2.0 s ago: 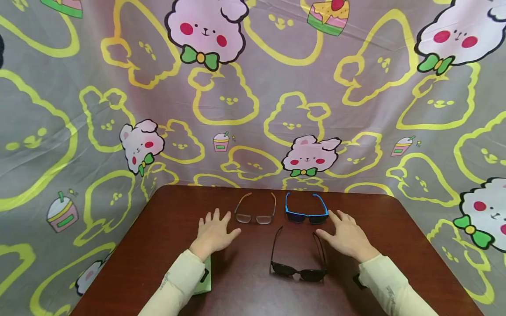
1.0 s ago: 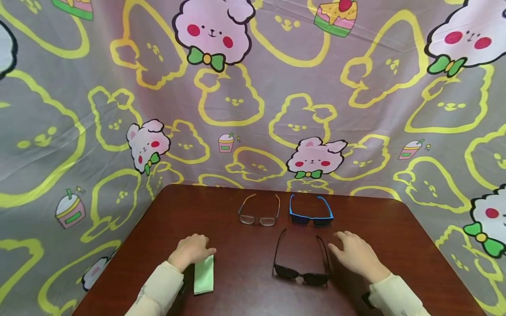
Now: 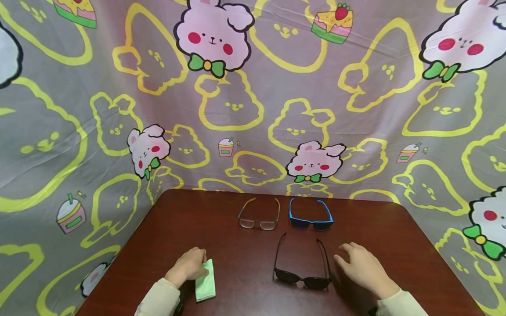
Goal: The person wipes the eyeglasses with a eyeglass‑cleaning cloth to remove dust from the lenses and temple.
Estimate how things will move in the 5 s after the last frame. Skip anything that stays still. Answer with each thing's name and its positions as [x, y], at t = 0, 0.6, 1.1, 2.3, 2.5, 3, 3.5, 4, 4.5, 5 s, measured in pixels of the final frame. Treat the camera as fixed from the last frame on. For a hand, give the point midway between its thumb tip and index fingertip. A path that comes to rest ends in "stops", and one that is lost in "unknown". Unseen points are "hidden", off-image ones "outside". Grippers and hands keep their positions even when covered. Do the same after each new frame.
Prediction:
light green cleaning cloth: [206, 281] [208, 275] [217, 264] [227, 258] [228, 261] [231, 265] [233, 254] [241, 242] [245, 231] [248, 224]
black sunglasses: [301, 279] [301, 279] [301, 279] [300, 280] [300, 279] [299, 269] [301, 251] [295, 248] [287, 248] [283, 242]
left hand: [203, 270] [214, 263] [222, 255] [231, 248] [231, 249] [234, 252] [233, 241] [239, 231] [241, 219] [253, 219]
right hand: [337, 255] [334, 258] [329, 271] [325, 285] [326, 284] [324, 279] [327, 263] [324, 259] [315, 258] [311, 253]

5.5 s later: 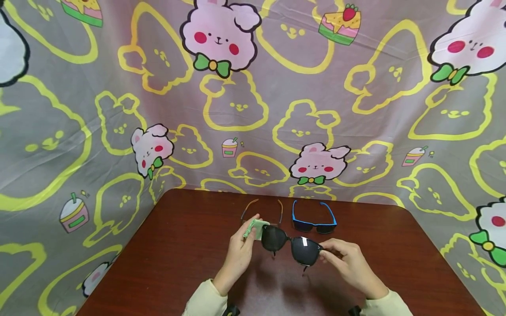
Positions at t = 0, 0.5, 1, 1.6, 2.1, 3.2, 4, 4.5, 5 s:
light green cleaning cloth: [256, 229] [260, 232] [265, 236] [277, 247] [283, 249] [291, 252] [298, 252] [301, 256] [302, 256]
black sunglasses: [289, 241] [294, 240] [297, 238] [297, 241] [297, 244] [299, 245] [298, 244] stops
left hand: [258, 223] [264, 229] [268, 236] [277, 248] [284, 251] [291, 256] [298, 255] [302, 257] [304, 258]
right hand: [319, 253] [323, 251] [327, 247] [327, 246] [327, 248] [319, 245] [320, 244] [318, 243] [316, 243]

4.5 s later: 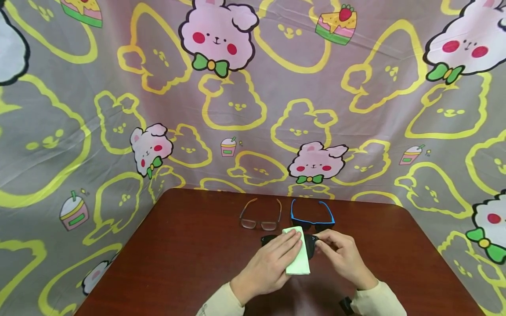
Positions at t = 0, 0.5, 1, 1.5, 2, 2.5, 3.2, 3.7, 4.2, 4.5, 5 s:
light green cleaning cloth: [298, 253] [300, 253] [302, 256] [302, 258] [292, 255] [283, 249] [264, 240] [262, 237] stops
left hand: [299, 254] [302, 255] [306, 258] [305, 262] [293, 258] [283, 251] [267, 238] [267, 234] [267, 231] [262, 227] [262, 231]

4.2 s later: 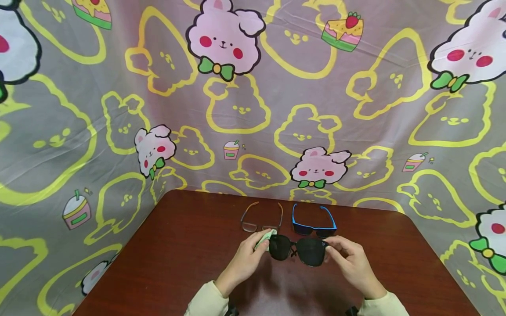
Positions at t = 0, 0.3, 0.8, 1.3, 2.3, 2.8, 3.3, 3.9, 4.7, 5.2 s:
right hand: [325, 247] [323, 248] [324, 248] [321, 251] [319, 254] [322, 256] [321, 256] [319, 256] [317, 255] [313, 258]

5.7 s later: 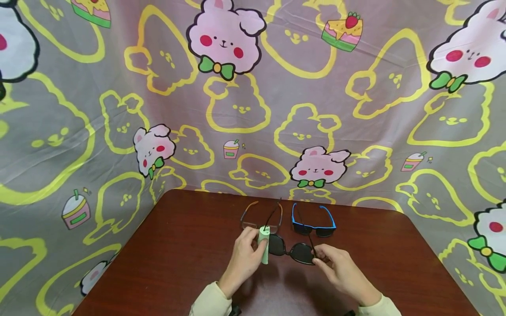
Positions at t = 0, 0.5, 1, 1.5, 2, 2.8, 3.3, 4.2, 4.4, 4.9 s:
light green cleaning cloth: [264, 244] [263, 242] [262, 239] [263, 237] [259, 235] [259, 234] [259, 233] [257, 232] [254, 230] [252, 228]
black sunglasses: [288, 251] [288, 251] [286, 251] [287, 256] [287, 258] stops
left hand: [266, 239] [264, 238] [263, 235] [264, 232] [260, 231] [260, 228] [261, 228] [258, 222] [255, 221] [252, 218]

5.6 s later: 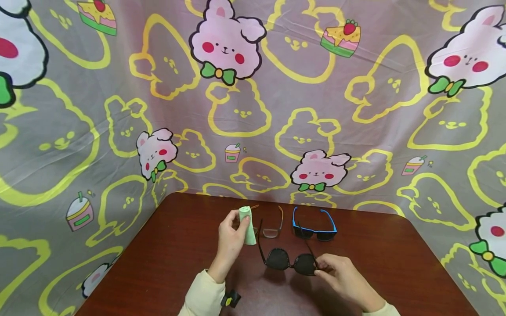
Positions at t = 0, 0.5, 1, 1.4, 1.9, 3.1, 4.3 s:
light green cleaning cloth: [247, 226] [247, 232] [254, 232] [263, 241] [269, 246] [282, 246] [279, 244]
black sunglasses: [291, 263] [296, 259] [299, 257] [300, 254] stops
left hand: [248, 217] [249, 221] [257, 237] [262, 237] [269, 246] [278, 252] [279, 252]
right hand: [314, 272] [318, 268] [321, 265] [323, 262] stops

